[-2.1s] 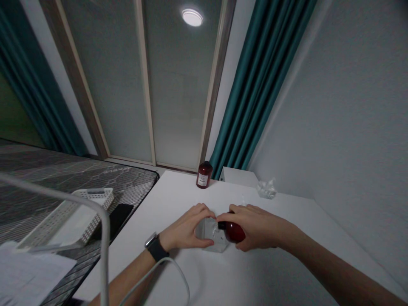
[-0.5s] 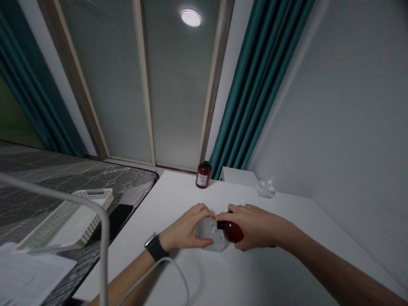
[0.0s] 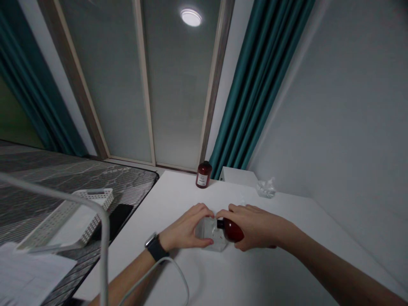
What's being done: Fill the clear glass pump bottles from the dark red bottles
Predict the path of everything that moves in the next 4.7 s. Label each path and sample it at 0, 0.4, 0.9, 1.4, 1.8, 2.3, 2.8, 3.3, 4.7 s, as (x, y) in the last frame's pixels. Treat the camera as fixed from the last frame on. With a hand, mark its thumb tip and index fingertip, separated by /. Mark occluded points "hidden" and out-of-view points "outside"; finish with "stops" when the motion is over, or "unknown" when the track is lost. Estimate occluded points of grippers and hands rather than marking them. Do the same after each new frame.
left hand: (211, 244)/(214, 222) (211, 244)/(214, 222) (211, 244)/(215, 222) (211, 244)/(215, 223) (211, 245)/(212, 228) (211, 244)/(214, 227) (209, 247)/(213, 221) (203, 246)/(206, 222) (203, 245)/(207, 222)

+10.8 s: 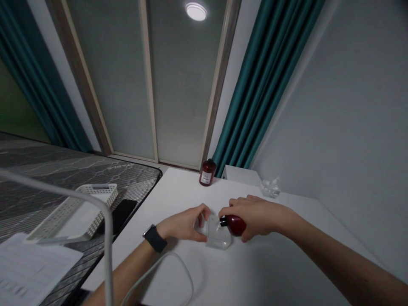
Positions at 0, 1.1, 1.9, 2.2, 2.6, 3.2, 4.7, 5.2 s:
dark red bottle: (245, 223) (246, 228) (236, 222) (237, 223) (237, 221) (237, 206) (223, 189) (223, 189)
square clear glass bottle: (219, 231) (217, 230) (212, 220) stops
left hand: (206, 244)/(210, 221) (210, 242)/(214, 219) (205, 228)/(212, 210) (208, 228)/(212, 211) (206, 228)/(212, 211) (205, 229)/(211, 212) (210, 229)/(213, 210) (211, 227)/(214, 208)
right hand: (246, 242)/(226, 224) (244, 247)/(222, 218) (232, 227)/(235, 200) (233, 228)/(237, 203) (235, 224)/(241, 203) (235, 208)/(241, 189) (232, 206)/(228, 197) (228, 221)/(222, 203)

